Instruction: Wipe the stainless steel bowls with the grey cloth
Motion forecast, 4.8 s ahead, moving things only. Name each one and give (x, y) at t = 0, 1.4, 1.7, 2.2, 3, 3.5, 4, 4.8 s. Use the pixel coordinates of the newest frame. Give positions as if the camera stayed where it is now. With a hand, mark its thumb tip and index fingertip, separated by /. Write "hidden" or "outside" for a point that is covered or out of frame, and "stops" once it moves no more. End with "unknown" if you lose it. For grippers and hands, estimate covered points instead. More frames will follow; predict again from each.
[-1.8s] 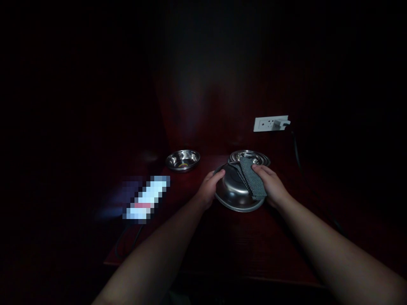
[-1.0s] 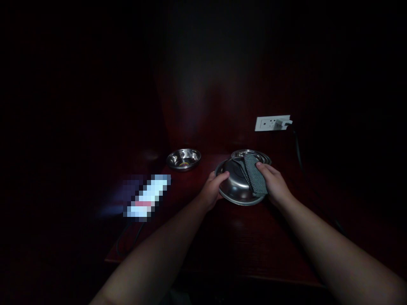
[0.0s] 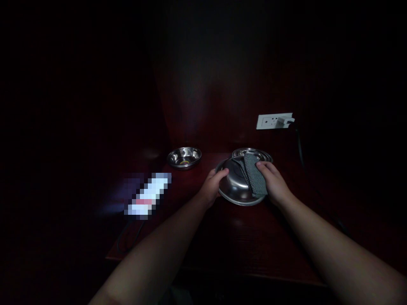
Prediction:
stainless steel bowl: (242, 181) (241, 182) (242, 183) (241, 184) (240, 184) (241, 187) (241, 183) (241, 194)
left hand: (228, 170)/(227, 169) (227, 170)/(227, 169) (227, 170)/(228, 170) (226, 169)/(229, 171) (226, 172)/(227, 172) (225, 171)/(228, 173) (229, 175)/(227, 173) (229, 173)/(232, 178)
right hand: (257, 163)/(256, 166) (256, 163)/(255, 167) (256, 163)/(255, 167) (256, 163)/(254, 167) (252, 164)/(254, 170) (253, 164)/(253, 170) (254, 164)/(254, 170) (250, 167)/(249, 172)

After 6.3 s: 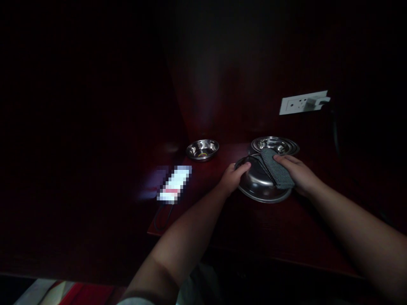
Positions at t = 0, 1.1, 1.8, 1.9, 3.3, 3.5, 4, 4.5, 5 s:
stainless steel bowl: (263, 178) (264, 175) (264, 177) (264, 177) (263, 173) (263, 173) (263, 173) (263, 172) (265, 164)
grey cloth: (277, 169) (277, 165) (276, 168) (276, 168) (278, 165) (278, 166) (277, 165) (280, 163) (286, 158)
left hand: (251, 164)/(254, 168) (248, 159)/(251, 162) (252, 164)/(244, 159) (252, 164)/(244, 159) (250, 163)/(247, 160) (250, 163)/(249, 160) (250, 163)/(247, 159) (248, 160)/(248, 158) (245, 160)/(250, 157)
right hand: (273, 156)/(272, 160) (279, 152)/(274, 156) (277, 153)/(272, 158) (277, 154)/(272, 159) (279, 153)/(276, 156) (280, 153)/(276, 156) (278, 153)/(276, 155) (281, 151)/(279, 154) (291, 147)/(289, 151)

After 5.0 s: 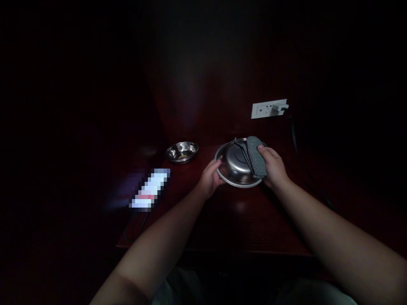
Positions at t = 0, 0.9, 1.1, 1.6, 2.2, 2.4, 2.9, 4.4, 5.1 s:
stainless steel bowl: (239, 164) (237, 169) (237, 170) (238, 171) (238, 173) (238, 173) (238, 177) (238, 170) (236, 176)
grey cloth: (256, 157) (251, 162) (250, 163) (250, 164) (250, 166) (251, 167) (249, 170) (250, 163) (248, 170)
left hand: (221, 160)/(226, 158) (221, 161)/(223, 159) (221, 160)/(223, 160) (222, 160)/(223, 161) (221, 160)/(224, 162) (222, 161)/(223, 163) (223, 161)/(224, 163) (229, 166)/(226, 160) (224, 165)/(227, 166)
right hand: (259, 146)/(258, 151) (251, 152)/(250, 155) (251, 152)/(249, 156) (250, 152)/(249, 159) (248, 154)/(247, 158) (248, 156)/(246, 159) (242, 161)/(243, 159) (249, 152)/(252, 157) (243, 158)/(247, 163)

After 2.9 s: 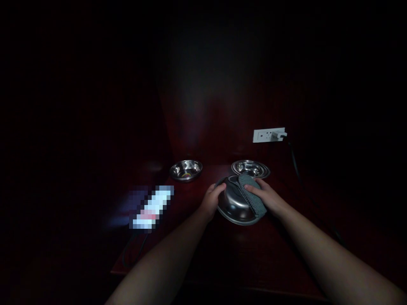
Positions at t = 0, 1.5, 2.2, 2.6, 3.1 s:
left hand: (226, 184)/(227, 186) (232, 190)/(229, 183) (227, 188)/(230, 189) (223, 188)/(214, 184) (220, 190)/(218, 193)
right hand: (244, 185)/(245, 183) (252, 176)/(255, 181) (246, 182)/(249, 187) (244, 185)/(249, 192) (243, 187)/(246, 193)

